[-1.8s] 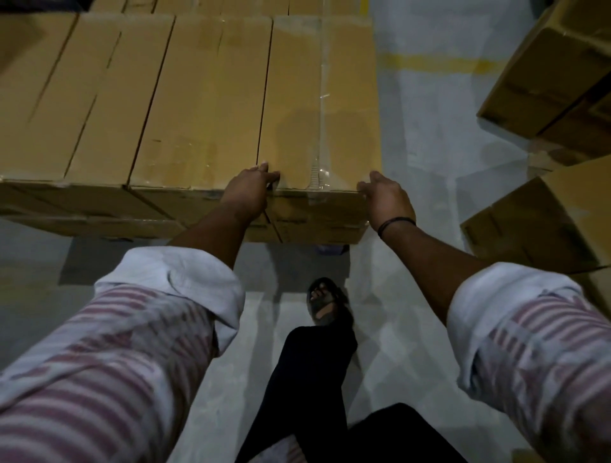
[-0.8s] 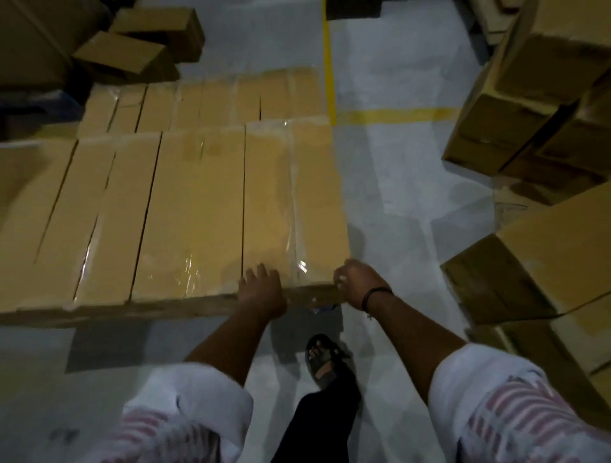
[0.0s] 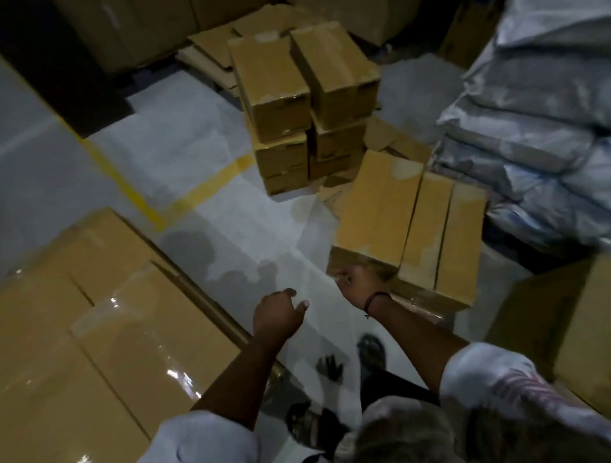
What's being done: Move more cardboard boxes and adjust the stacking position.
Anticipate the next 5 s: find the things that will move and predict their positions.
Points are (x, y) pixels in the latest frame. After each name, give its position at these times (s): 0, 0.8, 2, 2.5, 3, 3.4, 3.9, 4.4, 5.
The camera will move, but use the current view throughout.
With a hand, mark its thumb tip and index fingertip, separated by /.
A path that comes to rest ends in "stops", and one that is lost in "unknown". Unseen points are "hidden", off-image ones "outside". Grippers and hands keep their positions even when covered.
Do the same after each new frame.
brown cardboard box with torn patch: (377, 212) (377, 212) (359, 231) (324, 223) (254, 199) (198, 187) (143, 183) (52, 137) (13, 153)
left hand: (307, 299)/(291, 292) (362, 213)/(351, 214) (359, 208)/(348, 195) (333, 170)/(303, 173) (248, 140)/(208, 146) (172, 136)/(128, 146) (96, 121)/(48, 136) (9, 55)/outside outside
right hand: (339, 278)/(337, 274) (386, 209)/(384, 207) (369, 209)/(385, 200) (330, 172)/(338, 162) (242, 141)/(244, 126) (160, 130)/(162, 111) (86, 119)/(84, 106) (3, 56)/outside outside

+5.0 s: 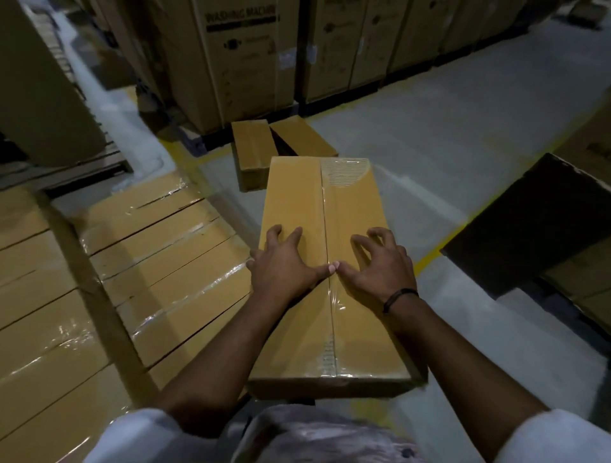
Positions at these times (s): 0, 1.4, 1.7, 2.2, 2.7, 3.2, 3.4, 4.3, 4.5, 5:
brown cardboard box with torn patch: (329, 272) (215, 304) (224, 321) (238, 330) (250, 328) (231, 343) (228, 343) (221, 355) (217, 359) (206, 366)
left hand: (335, 265)/(296, 227) (251, 251)/(213, 290) (264, 273)/(236, 317) (278, 271)/(262, 313) (276, 279)/(266, 317) (269, 309)/(250, 338) (281, 305)/(258, 326) (320, 280)/(299, 293) (317, 288)/(297, 294) (320, 292)/(297, 296)
right hand: (337, 262)/(354, 236) (244, 250)/(214, 240) (253, 273)/(223, 267) (268, 271)/(238, 274) (271, 276)/(245, 279) (255, 298)/(226, 304) (263, 289)/(232, 303) (294, 250)/(276, 265) (291, 256)/(278, 268) (292, 257)/(279, 268)

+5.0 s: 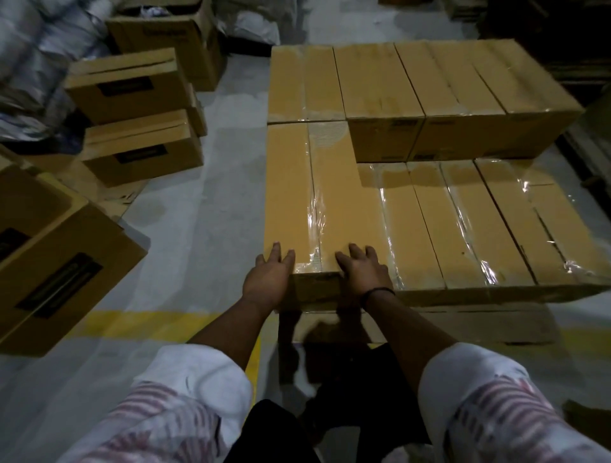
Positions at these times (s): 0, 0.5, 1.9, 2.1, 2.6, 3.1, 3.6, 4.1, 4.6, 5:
brown cardboard box with torn patch: (313, 199) (313, 194) (310, 193) (309, 191) (307, 192) (307, 192) (307, 192) (307, 192) (305, 198) (300, 202)
left hand: (273, 278)/(288, 246) (273, 265)/(288, 240) (303, 281)/(306, 248) (319, 315)/(321, 276) (365, 295)/(361, 263) (392, 233)/(381, 216) (385, 200)/(373, 188) (342, 188)/(343, 170) (322, 196)/(329, 168) (320, 197)/(326, 166)
right hand: (344, 280)/(338, 253) (344, 265)/(337, 247) (355, 278)/(347, 252) (376, 299)/(369, 266) (404, 286)/(404, 251) (432, 232)/(431, 219) (427, 187)/(424, 183) (372, 169)/(375, 172) (352, 179)/(358, 172) (351, 179)/(358, 170)

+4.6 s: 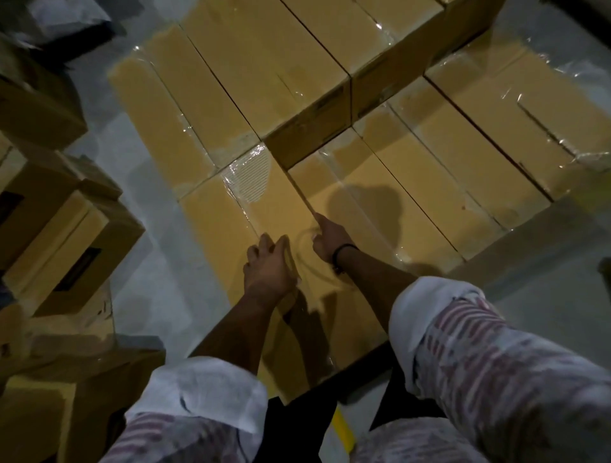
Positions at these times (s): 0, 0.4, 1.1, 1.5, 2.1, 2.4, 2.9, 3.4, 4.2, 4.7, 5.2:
left hand: (298, 281)/(284, 236) (297, 281)/(280, 235) (360, 278)/(330, 233) (547, 327)/(509, 268) outside outside outside outside outside unknown
right hand: (318, 234)/(317, 213) (316, 234)/(315, 210) (383, 236)/(377, 202) outside outside outside outside outside outside unknown

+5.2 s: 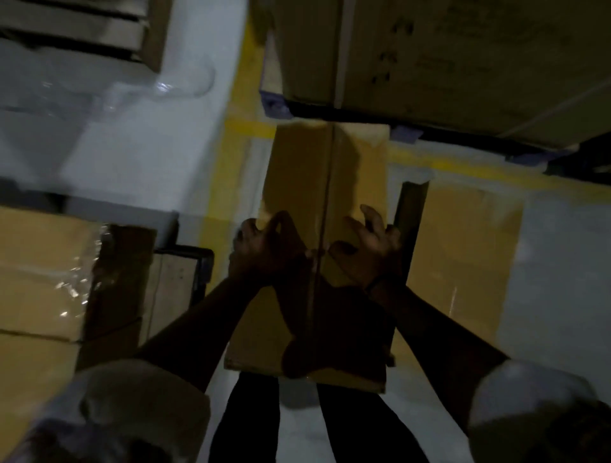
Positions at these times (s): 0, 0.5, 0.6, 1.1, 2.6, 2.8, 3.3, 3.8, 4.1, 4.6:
taped brown cardboard box: (317, 253) (151, 340) (40, 392) outside outside outside outside outside outside outside
right hand: (330, 243)/(344, 223) outside unknown

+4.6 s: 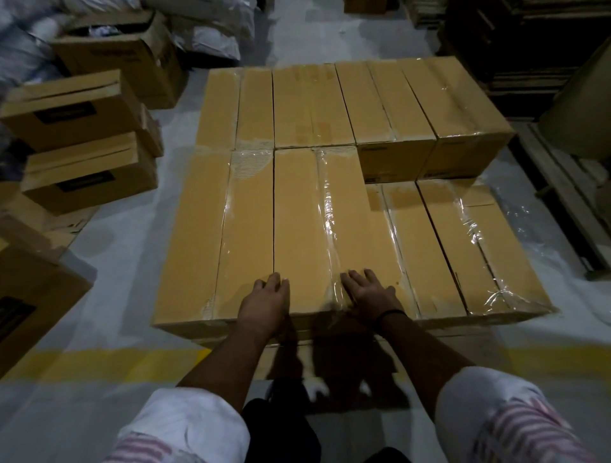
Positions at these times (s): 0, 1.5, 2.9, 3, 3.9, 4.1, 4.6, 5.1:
left hand: (278, 312)/(284, 276) (291, 312)/(291, 277) outside outside outside outside outside outside
right hand: (346, 310)/(343, 273) (352, 318)/(357, 281) outside outside outside outside outside outside

